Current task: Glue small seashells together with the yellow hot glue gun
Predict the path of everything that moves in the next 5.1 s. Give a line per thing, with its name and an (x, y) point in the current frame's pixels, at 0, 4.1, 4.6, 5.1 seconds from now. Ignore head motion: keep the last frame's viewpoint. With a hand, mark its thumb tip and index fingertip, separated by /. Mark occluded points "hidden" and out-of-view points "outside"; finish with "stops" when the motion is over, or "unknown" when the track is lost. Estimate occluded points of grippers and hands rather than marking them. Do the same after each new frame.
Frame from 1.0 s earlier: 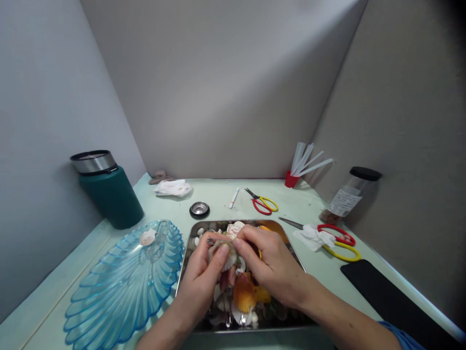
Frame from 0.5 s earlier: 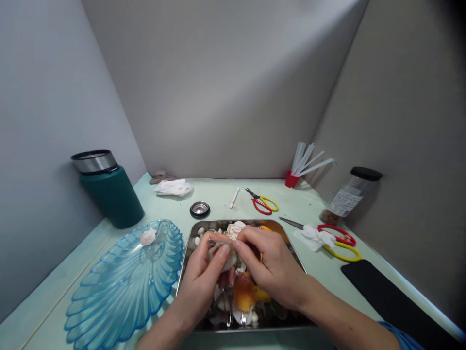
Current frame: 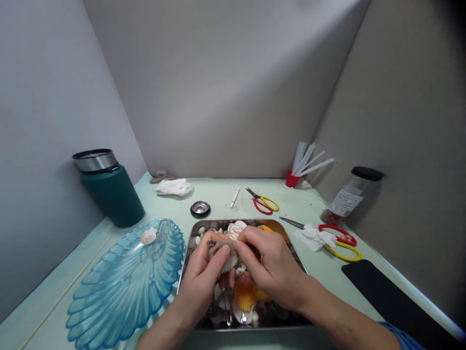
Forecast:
right hand: (237, 243)/(247, 259) (233, 246)/(230, 241) (234, 247)/(230, 244) (235, 245)/(231, 246)

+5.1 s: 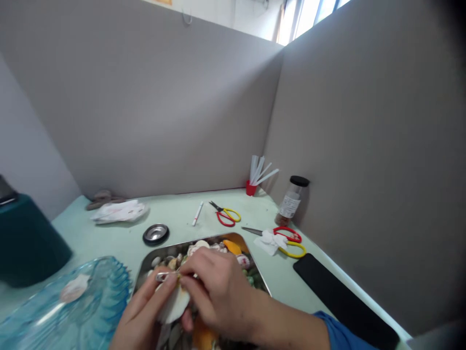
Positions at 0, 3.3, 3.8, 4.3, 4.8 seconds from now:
clear jar with black lid: (291, 201) (249, 207) (285, 199) stops
right hand: (185, 280)/(181, 281) (248, 211)/(255, 191) (290, 187)/(296, 181) (267, 210)/(269, 202) (184, 279)/(184, 281)

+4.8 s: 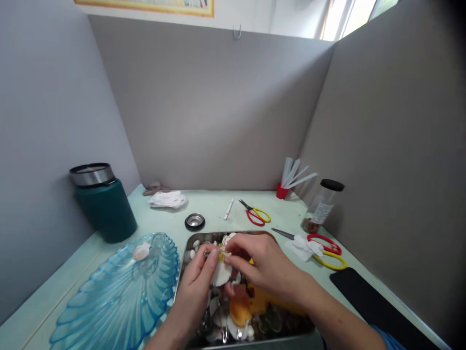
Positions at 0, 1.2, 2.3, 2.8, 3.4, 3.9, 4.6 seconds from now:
white scallop shell with metal clip: (221, 269) (226, 267) (229, 276) (224, 262) (224, 266) (224, 264) (220, 264)
left hand: (222, 250)/(226, 255) (222, 252)/(224, 257) (230, 260)/(228, 259) (223, 249)/(221, 250) (223, 250)/(222, 256) (223, 251)/(223, 250) (215, 249)/(217, 254)
right hand: (229, 258)/(229, 260) (234, 255)/(230, 257) (233, 258)/(229, 263) (231, 248)/(227, 250) (233, 251)/(230, 256) (233, 249)/(230, 253) (231, 256)/(223, 254)

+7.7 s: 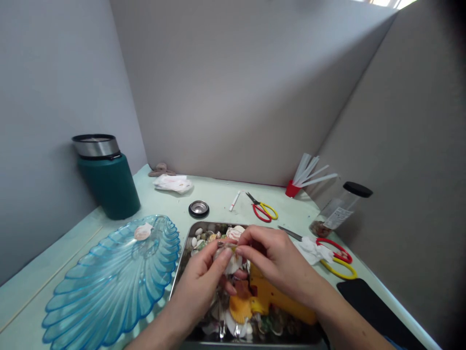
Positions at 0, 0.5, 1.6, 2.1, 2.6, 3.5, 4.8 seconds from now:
white scallop shell with metal clip: (231, 261) (226, 265) (214, 248) (212, 248) (213, 250) (214, 248) (209, 250)
yellow hot glue gun: (268, 296) (268, 296) (290, 207) (261, 228) (259, 231) (258, 231) (262, 233)
left hand: (235, 249)/(240, 244) (231, 246)/(234, 256) (221, 236)/(219, 245) (219, 236)/(216, 244) (215, 237)/(215, 247) (223, 245)/(216, 242) (215, 236)/(217, 246)
right hand: (240, 247)/(244, 256) (250, 242)/(254, 254) (275, 225)/(268, 228) (255, 250)/(250, 244) (253, 253)/(248, 247) (251, 253)/(245, 244) (257, 254)/(250, 245)

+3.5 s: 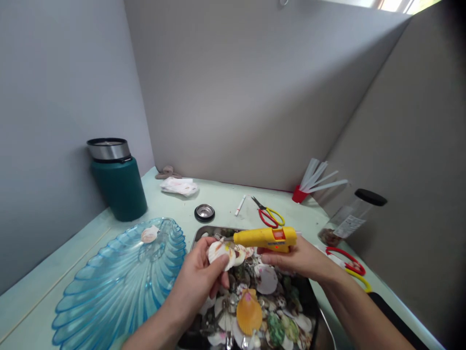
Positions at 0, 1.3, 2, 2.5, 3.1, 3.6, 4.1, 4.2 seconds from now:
white scallop shell with metal clip: (221, 255) (217, 256) (217, 261) (219, 264) (220, 265) (216, 262) stops
yellow hot glue gun: (268, 238) (272, 240) (271, 243) (269, 246) stops
left hand: (232, 252)/(224, 248) (224, 242)/(225, 252) (221, 239)/(222, 249) (222, 241)/(225, 240) (224, 243)/(226, 239) (219, 239)/(220, 235) (220, 239)/(220, 244) (220, 239)/(218, 250)
right hand: (261, 261)/(254, 251) (267, 263)/(259, 253) (266, 267)/(256, 254) (263, 272)/(251, 253) (262, 269)/(250, 251) (266, 273)/(250, 253) stops

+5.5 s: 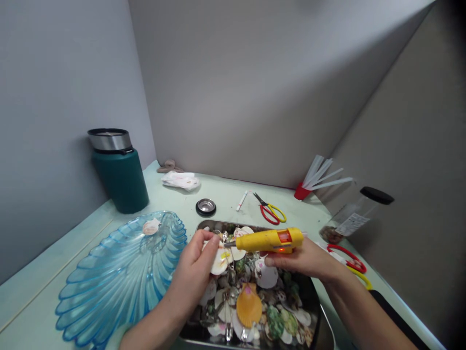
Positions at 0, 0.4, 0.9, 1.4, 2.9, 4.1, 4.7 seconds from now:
white scallop shell with metal clip: (218, 259) (216, 256) (216, 257) hidden (234, 260) (237, 267) (240, 261)
yellow hot glue gun: (272, 241) (273, 244) (274, 243) (273, 249) (266, 290) stops
right hand: (266, 265)/(251, 245) (269, 270)/(255, 253) (269, 267)/(258, 253) (267, 273)/(264, 262) (252, 261)/(256, 272) (252, 257)/(261, 276) (257, 254)/(255, 262)

